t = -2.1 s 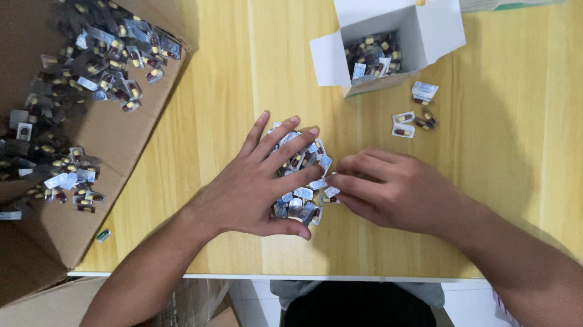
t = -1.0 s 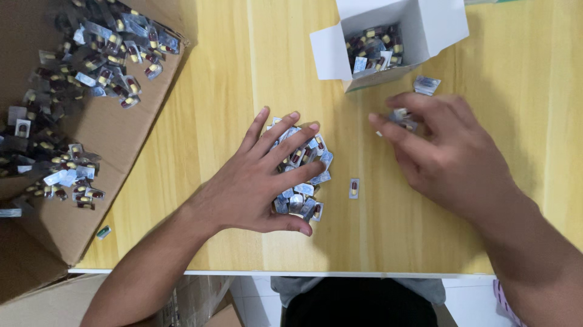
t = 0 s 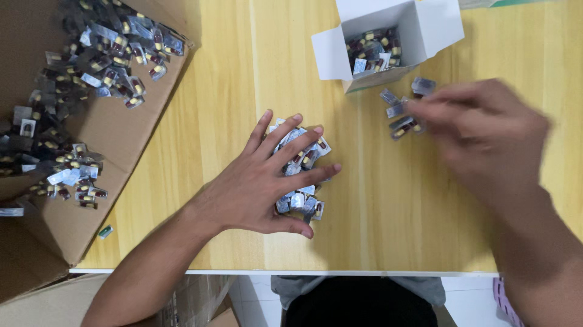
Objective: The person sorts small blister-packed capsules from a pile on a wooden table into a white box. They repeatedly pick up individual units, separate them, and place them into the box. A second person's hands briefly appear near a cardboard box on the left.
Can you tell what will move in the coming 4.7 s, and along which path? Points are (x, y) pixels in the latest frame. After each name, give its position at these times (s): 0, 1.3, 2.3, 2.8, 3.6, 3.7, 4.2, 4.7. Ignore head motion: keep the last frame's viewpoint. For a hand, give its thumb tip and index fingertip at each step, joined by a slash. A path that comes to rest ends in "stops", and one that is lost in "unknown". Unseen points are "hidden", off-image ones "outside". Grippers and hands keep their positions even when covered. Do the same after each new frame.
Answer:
small bunch of blister capsules: (407, 111) (402, 119) (442, 123) (421, 16) hidden hidden hidden hidden
white-backed blister capsule: hidden hidden hidden hidden (378, 119) (378, 119) (378, 119) (369, 182)
left hand: (313, 241)/(335, 170) (314, 235)/(333, 169) (314, 231)/(335, 167) (315, 226)/(334, 162) stops
right hand: (425, 117)/(418, 105) (387, 116)/(400, 104) (413, 102)/(425, 90) outside (411, 153)/(416, 138) (409, 145)/(412, 135) (391, 123)/(394, 106) (381, 187)/(376, 175)

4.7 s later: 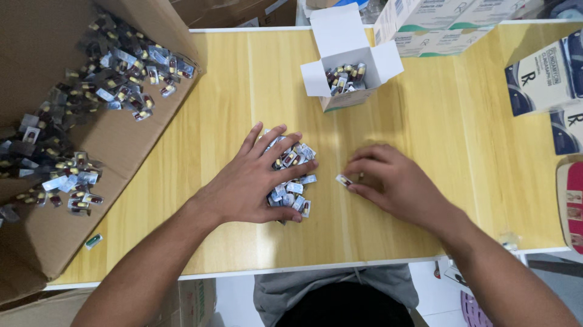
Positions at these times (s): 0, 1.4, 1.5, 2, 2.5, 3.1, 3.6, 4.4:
silver foil blister capsule: hidden (305, 153) (298, 153) (323, 151) (341, 140) (361, 127) stops
left hand: (300, 223)/(314, 166) (297, 218)/(304, 163) (297, 219)/(303, 162) (300, 221)/(308, 164) (300, 220)/(302, 161) stops
right hand: (355, 184)/(350, 173) (315, 165)/(306, 145) (312, 168)/(302, 149) (327, 157)/(320, 143) (350, 139)/(339, 132) (311, 196)/(307, 189) (342, 166)/(341, 159) (325, 205)/(324, 197)

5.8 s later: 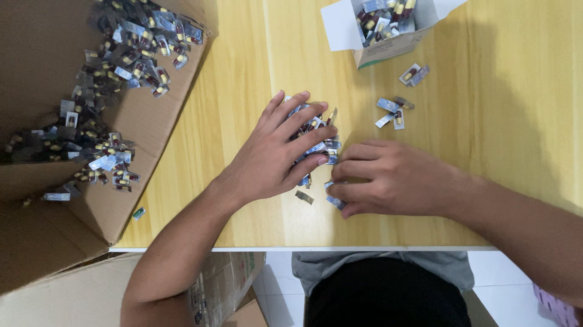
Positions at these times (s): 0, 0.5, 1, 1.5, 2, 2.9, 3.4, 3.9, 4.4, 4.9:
large handful of blister capsules: (394, 112) (394, 112) (394, 112) (394, 112) (396, 109) (420, 92) (429, 91) stops
left hand: (325, 159)/(330, 132) (326, 163)/(332, 133) (325, 161)/(331, 131) (325, 162)/(330, 131) (328, 164)/(334, 131) (326, 165)/(332, 133) (324, 167)/(327, 131) (327, 164)/(322, 128) (329, 171)/(338, 125) (325, 170)/(328, 136)
right hand: (347, 218)/(335, 192) (372, 179)/(372, 174) (339, 211)/(335, 195) (331, 215)/(307, 203) (390, 146)/(402, 135) (394, 97)/(404, 79) (339, 151)/(346, 142) (340, 151)/(339, 137) (347, 150)/(337, 142) (336, 163)/(341, 120)

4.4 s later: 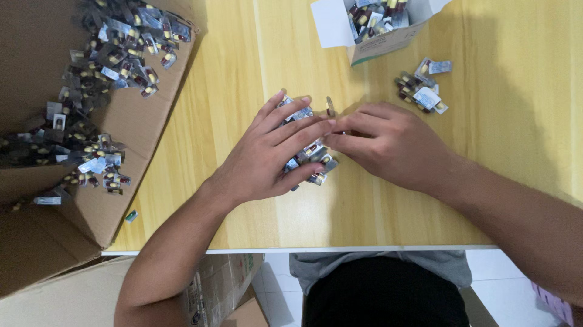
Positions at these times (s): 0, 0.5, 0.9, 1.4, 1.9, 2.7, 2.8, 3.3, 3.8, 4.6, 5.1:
left hand: (324, 171)/(331, 124) (320, 170)/(322, 136) (321, 165)/(322, 128) (316, 180)/(332, 148) (313, 185)/(333, 164) (297, 166)/(319, 152) (296, 162)/(320, 145) (291, 143)/(306, 123) (288, 139)/(304, 124) (303, 148)/(322, 119) (288, 131)/(300, 117)
right hand: (342, 149)/(331, 141) (330, 162)/(334, 119) (332, 154)/(321, 116) (339, 150)/(339, 137) (345, 144)/(340, 136) (342, 162)/(341, 148) (342, 163)/(337, 150) (346, 137)/(327, 129) (339, 157)/(318, 153) (361, 121)/(345, 106) (340, 141)/(314, 124)

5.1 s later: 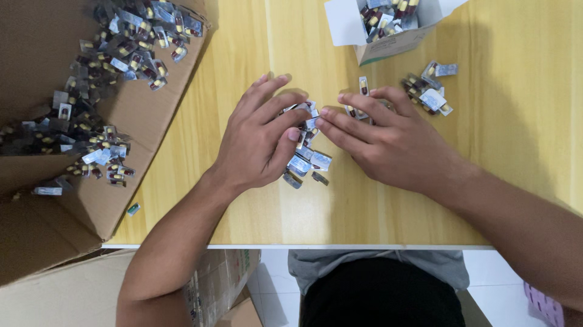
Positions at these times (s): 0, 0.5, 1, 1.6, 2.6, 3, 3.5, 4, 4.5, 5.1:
large handful of blister capsules: (429, 89) (429, 89) (429, 89) (429, 89) (414, 99) (403, 91) hidden hidden hidden (493, 59)
left hand: (294, 128)/(306, 114) (301, 135)/(314, 123) (299, 132)/(316, 113) (307, 133)/(315, 115) (309, 132)/(319, 108) (314, 129)/(323, 98) (313, 125)/(320, 97) (312, 123)/(316, 96) (314, 126)/(319, 99) (316, 128)/(319, 101)
right hand: (345, 140)/(320, 121) (340, 140)/(322, 124) (360, 123)/(346, 108) (344, 168)/(326, 159) (364, 136)/(403, 53) (364, 111)/(372, 81) (373, 118)/(386, 111) (380, 114)/(401, 114) (386, 101)/(407, 97) (478, 19)/(482, 38)

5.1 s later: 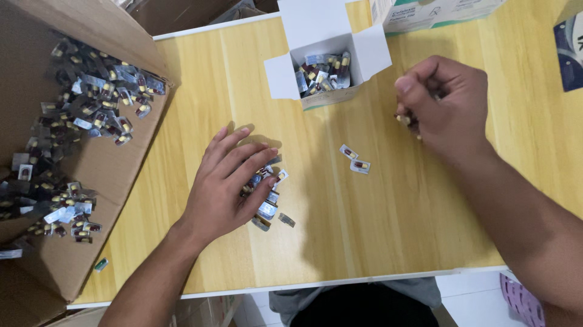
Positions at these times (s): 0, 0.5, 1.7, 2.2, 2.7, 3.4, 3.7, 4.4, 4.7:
large handful of blister capsules: (412, 118) (416, 119) (417, 113) (398, 58) (304, 34) hidden hidden hidden hidden
pair of blister capsules: (355, 159) (355, 159) (355, 159) (355, 159) (355, 159) (349, 172) (346, 177) (330, 188) (348, 55)
left hand: (273, 178)/(273, 154) (258, 164)/(250, 138) (221, 136)/(210, 115) (221, 136)/(212, 119) (224, 137)/(212, 118) (220, 137)/(210, 121) (219, 134)/(209, 119) (218, 136)/(210, 121) (222, 139)/(212, 120)
right hand: (402, 81)/(408, 95) (409, 78)/(410, 91) (415, 70)/(416, 85) outside/(395, 26) (269, 39)/(281, 31) (346, 182)/(324, 157) (341, 180)/(327, 172) (332, 198)/(321, 194) (323, 75)/(321, 74)

